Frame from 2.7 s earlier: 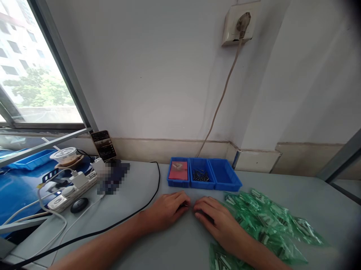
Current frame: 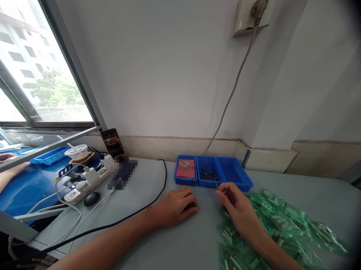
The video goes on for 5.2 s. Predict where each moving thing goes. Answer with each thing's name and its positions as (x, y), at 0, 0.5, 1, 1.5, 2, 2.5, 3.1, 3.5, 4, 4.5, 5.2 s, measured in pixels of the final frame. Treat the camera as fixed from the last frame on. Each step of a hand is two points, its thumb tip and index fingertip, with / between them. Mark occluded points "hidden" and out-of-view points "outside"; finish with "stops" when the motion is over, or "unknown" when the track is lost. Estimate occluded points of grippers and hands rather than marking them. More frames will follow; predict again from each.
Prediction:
thin metal pin: (221, 191) (216, 194) (215, 196) (214, 192) (213, 192) (212, 193) (217, 182) (216, 181) hidden hidden hidden
left hand: (197, 209)/(195, 207) (197, 209)/(195, 207) (197, 209)/(195, 207) (197, 209)/(194, 207) (197, 210)/(195, 207) (197, 208)/(196, 203) (197, 209)/(191, 197) (194, 202)/(184, 194) (194, 203)/(191, 201) (193, 215)/(195, 204) (194, 206)/(199, 204)
right hand: (218, 190)/(219, 194) (214, 195)/(220, 201) (213, 195)/(222, 203) (215, 194)/(211, 197) (215, 192)/(211, 194) (213, 194)/(212, 197) (218, 185)/(219, 197) (217, 184)/(217, 194) (214, 191)/(211, 195) (204, 214)/(199, 215) (205, 210)/(196, 209)

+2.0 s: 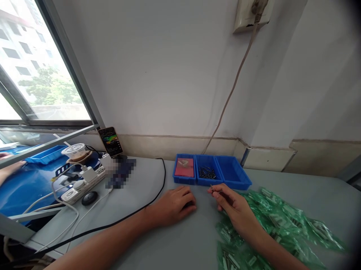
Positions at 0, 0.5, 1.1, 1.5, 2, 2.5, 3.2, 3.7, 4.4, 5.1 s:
thin metal pin: (212, 191) (211, 191) (216, 181) (214, 180) hidden hidden hidden (198, 195) (203, 201) (207, 194)
left hand: (195, 208)/(194, 206) (195, 206)/(194, 202) (196, 207)/(190, 196) (193, 200)/(183, 193) (193, 202)/(189, 199) (191, 213)/(194, 203) (193, 205)/(197, 203) (194, 204)/(196, 198) (194, 205)/(197, 203) (195, 205)/(196, 206)
right hand: (214, 191)/(209, 193) (212, 192)/(210, 195) (216, 183)/(218, 195) (215, 183)/(216, 192) (212, 190)/(210, 194) (203, 213)/(198, 213) (203, 209)/(195, 207) (206, 204)/(198, 201) (211, 199)/(209, 204) (213, 196)/(214, 202)

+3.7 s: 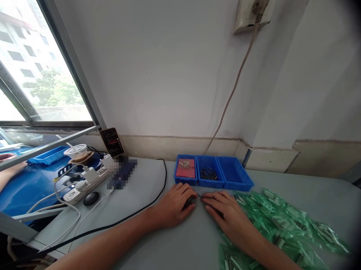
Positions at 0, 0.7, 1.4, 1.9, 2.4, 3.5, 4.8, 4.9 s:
thin metal pin: (199, 196) (205, 203) (208, 195) (212, 192) (215, 194) (213, 196) stops
left hand: (195, 205)/(197, 199) (195, 206)/(199, 204) stops
right hand: (207, 205)/(200, 203) (212, 201)/(211, 205) (214, 197)/(215, 203) (219, 194)/(211, 195) (215, 197)/(214, 196) (217, 194)/(219, 206) (219, 194)/(223, 209) (219, 193)/(223, 209)

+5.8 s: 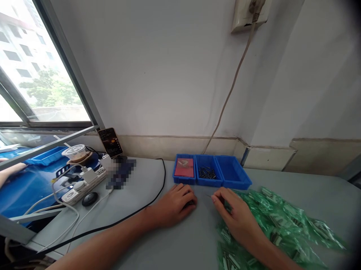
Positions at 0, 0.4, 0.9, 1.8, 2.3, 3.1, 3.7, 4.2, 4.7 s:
right hand: (214, 197)/(216, 207) (215, 196)/(216, 204) (211, 198)/(211, 200) (212, 198)/(217, 211) (221, 194)/(224, 207) (217, 195)/(215, 196) (215, 196)/(217, 205) (216, 197)/(222, 210) (214, 196)/(214, 202)

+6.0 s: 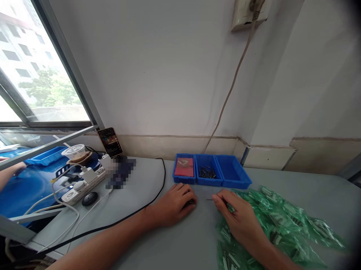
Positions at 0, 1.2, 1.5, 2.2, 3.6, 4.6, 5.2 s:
right hand: (214, 196)/(218, 209) (214, 195)/(213, 201) (215, 195)/(214, 202) (214, 195)/(213, 201) (214, 195)/(217, 203) (213, 196)/(221, 208) (215, 195)/(219, 207)

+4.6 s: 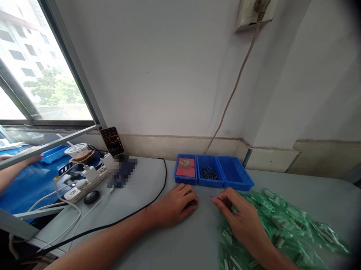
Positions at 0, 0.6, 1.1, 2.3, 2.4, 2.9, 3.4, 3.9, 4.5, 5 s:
thin metal pin: (213, 197) (215, 197) (217, 196) (214, 195) (213, 196) (214, 194) (214, 196) (224, 190) (217, 191) (221, 192)
right hand: (215, 198)/(223, 209) (217, 196)/(220, 208) (218, 196)/(221, 209) (219, 195)/(215, 197) (219, 196)/(214, 197) (218, 195)/(216, 195) (219, 194)/(218, 202) (228, 190)/(226, 201) (221, 193)/(220, 195) (222, 192)/(221, 195)

